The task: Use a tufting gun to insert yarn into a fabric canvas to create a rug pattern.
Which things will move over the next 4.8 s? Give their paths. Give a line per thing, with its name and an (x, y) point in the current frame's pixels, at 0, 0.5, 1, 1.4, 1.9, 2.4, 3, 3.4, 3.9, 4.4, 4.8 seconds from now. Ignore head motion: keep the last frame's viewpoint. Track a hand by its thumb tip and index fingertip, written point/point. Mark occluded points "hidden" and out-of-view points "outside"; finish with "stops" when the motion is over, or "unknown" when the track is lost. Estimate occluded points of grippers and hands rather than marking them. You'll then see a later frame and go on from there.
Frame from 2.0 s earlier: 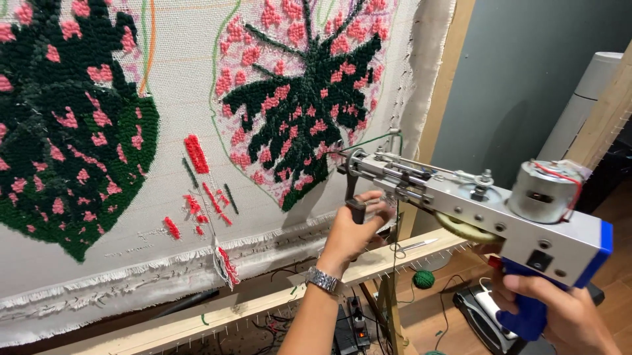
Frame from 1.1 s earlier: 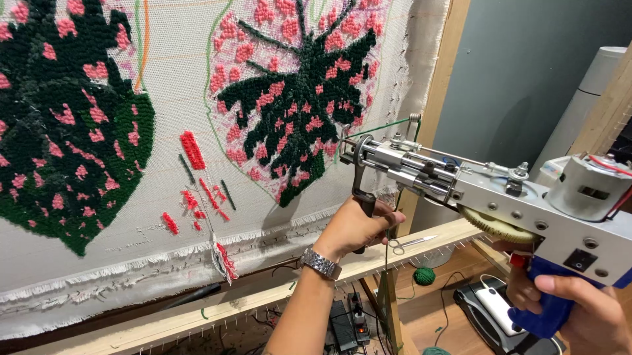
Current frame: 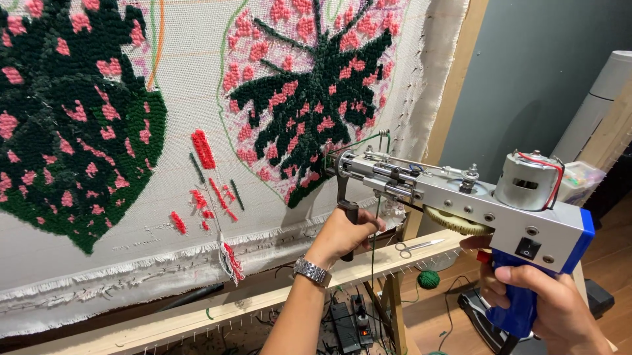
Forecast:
silver and blue tufting gun: (474, 207) (456, 201) (452, 201) (473, 202) (509, 215) (514, 217) (522, 222) (524, 222) (527, 225) (519, 215) (512, 222)
left hand: (377, 226)/(382, 228) (379, 206)/(375, 210) (378, 206)/(378, 197) (386, 203)/(385, 187) (403, 214)/(405, 198) (404, 223)/(404, 210) (313, 155)/(331, 148) (322, 151)/(325, 146) (333, 159)/(338, 158) (402, 227)/(392, 193) (403, 232)/(408, 228)
right hand: (501, 271)/(484, 252) (481, 262)/(475, 256) (477, 267)/(464, 258) (501, 269)/(487, 253) (545, 287)/(521, 264) (549, 287)/(518, 264) (571, 293)/(515, 271) (573, 292)/(519, 270) (579, 296)/(519, 272) (566, 288)/(512, 262) (560, 293)/(508, 265)

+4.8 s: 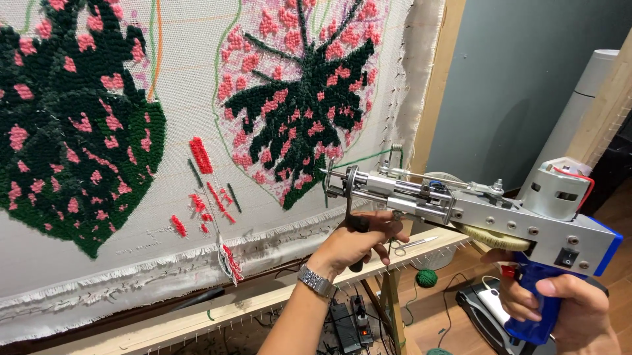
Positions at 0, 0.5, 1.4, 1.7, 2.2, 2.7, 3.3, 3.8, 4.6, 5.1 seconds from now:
silver and blue tufting gun: (499, 217) (503, 217) (470, 207) (461, 204) (440, 195) (414, 196) (427, 201) (460, 204) (470, 208) (488, 205)
left hand: (395, 229)/(400, 226) (391, 237)/(400, 240) (378, 204)/(380, 206) (380, 202)/(373, 212) (375, 196)/(370, 203) (359, 189)/(355, 189) (366, 189)/(363, 187) (378, 198)/(369, 187) (386, 204)/(383, 194) (393, 211)/(389, 212)
right hand: (546, 284)/(498, 259) (550, 286)/(498, 258) (506, 275)/(487, 257) (500, 269)/(482, 252) (470, 258)/(459, 249) (436, 258)/(425, 239) (449, 260)/(438, 244) (489, 272)/(472, 244) (505, 282)/(488, 253) (529, 284)/(500, 260)

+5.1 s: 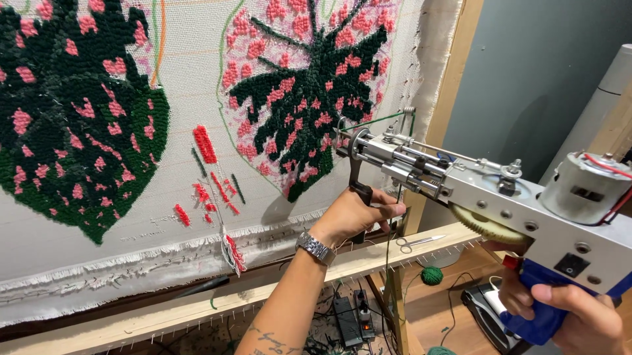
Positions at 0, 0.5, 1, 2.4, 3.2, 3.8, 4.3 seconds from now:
silver and blue tufting gun: (504, 207) (485, 206) (474, 201) (443, 187) (500, 203) (508, 204) (522, 218)
left hand: (403, 209)/(398, 210) (390, 217)/(390, 219) (385, 209)/(390, 215) (382, 191)/(384, 190) (398, 196)/(408, 201) (402, 218)/(412, 225) (396, 236)/(409, 239)
right hand: (543, 291)/(513, 264) (520, 282)/(499, 257) (507, 274)/(489, 253) (470, 255)/(456, 241) (534, 285)/(515, 259) (547, 279)/(507, 259) (571, 295)/(522, 267)

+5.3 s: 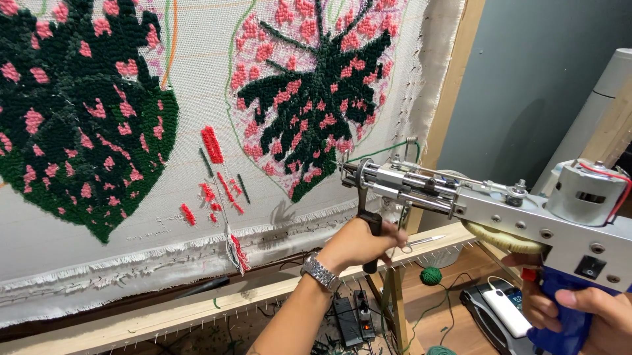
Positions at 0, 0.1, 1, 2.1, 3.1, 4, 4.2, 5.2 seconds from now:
silver and blue tufting gun: (518, 219) (510, 215) (497, 204) (446, 190) (447, 189) (496, 202) (486, 202) (446, 190)
left hand: (397, 244)/(395, 249) (402, 226)/(410, 228) (397, 211)/(403, 214) (381, 190)/(386, 196) (374, 187)/(381, 185) (394, 211)/(399, 212) (388, 214)/(394, 216) (385, 194)/(380, 204)
right hand: (559, 299)/(515, 268) (554, 293)/(512, 264) (535, 278)/(506, 257) (475, 254)/(462, 241) (476, 261)/(459, 240) (533, 278)/(506, 254) (522, 277)/(499, 258) (473, 256)/(463, 247)

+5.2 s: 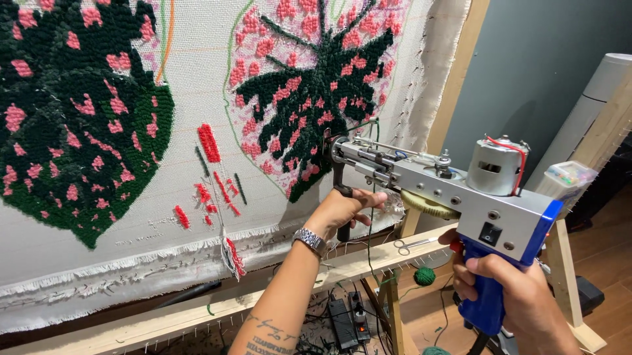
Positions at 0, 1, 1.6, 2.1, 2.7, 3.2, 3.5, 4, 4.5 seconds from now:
silver and blue tufting gun: (446, 191) (507, 208) (522, 205) (432, 220) (408, 260) (406, 269) (414, 260) (420, 268) (420, 265)
small steel scissors: (415, 244) (415, 244) (415, 244) hidden hidden (407, 139) (394, 133) (382, 146) (363, 147)
left hand: (384, 195)/(379, 206) (411, 203)/(405, 200) (398, 214)/(410, 205) (328, 217)/(335, 221) (320, 229)/(317, 224) (313, 235)/(306, 220) (317, 232)/(311, 215) (322, 230)/(313, 220) (322, 229)/(313, 223)
right hand: (474, 259)/(463, 249) (544, 290)/(516, 265) (570, 280)/(516, 259) (534, 185)/(499, 172) (479, 203)/(468, 203) (409, 141)/(409, 131) (377, 134)/(375, 135) (358, 146)/(354, 142) (341, 146)/(341, 141)

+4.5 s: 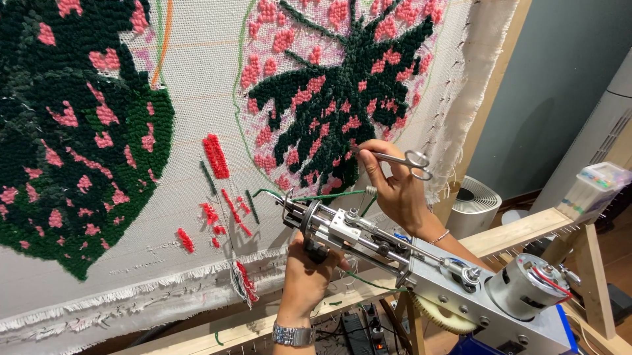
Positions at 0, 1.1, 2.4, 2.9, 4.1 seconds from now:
silver and blue tufting gun: (456, 294) (458, 299) (463, 306) stops
small steel scissors: (393, 159) (407, 172) (390, 166) (401, 168) (410, 162)
right hand: (363, 155)/(362, 150) (379, 166)/(376, 157) (360, 158)/(359, 151) (373, 162)/(370, 154) (383, 157)/(376, 152)

